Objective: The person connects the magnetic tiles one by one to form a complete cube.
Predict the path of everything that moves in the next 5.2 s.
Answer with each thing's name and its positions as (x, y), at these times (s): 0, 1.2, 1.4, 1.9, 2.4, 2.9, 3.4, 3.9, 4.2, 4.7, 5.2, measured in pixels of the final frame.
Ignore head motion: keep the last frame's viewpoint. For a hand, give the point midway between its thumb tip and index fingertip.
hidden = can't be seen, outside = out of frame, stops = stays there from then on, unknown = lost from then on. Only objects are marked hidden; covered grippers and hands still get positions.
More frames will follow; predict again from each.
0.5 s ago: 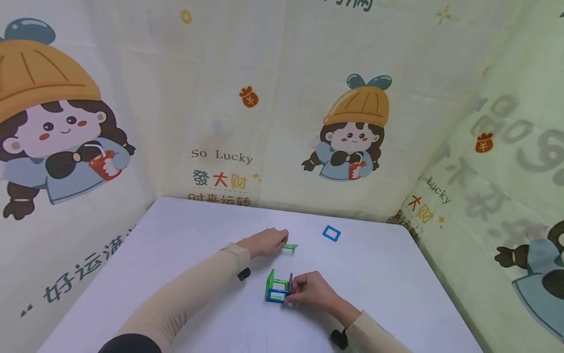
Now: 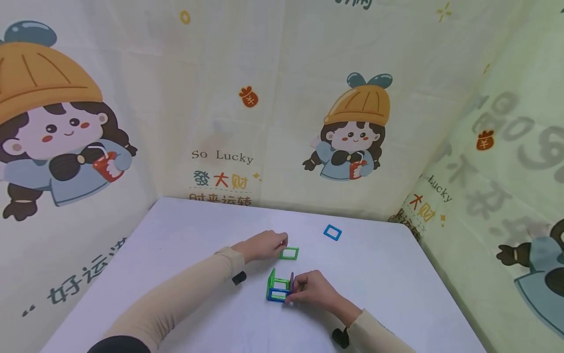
green square magnetic tile: (289, 253) (282, 271) stops
light blue square magnetic tile: (332, 232) (332, 232) (332, 232) (332, 232) (332, 232) (332, 232) (332, 233) (331, 233) (327, 231) (319, 233) (310, 239)
left hand: (284, 251) (276, 268) (277, 272) (276, 291) stops
right hand: (289, 302) (288, 304) (288, 303) (289, 301) (315, 258) (343, 232) (339, 233) (339, 232) (335, 228) (326, 229) (314, 235)

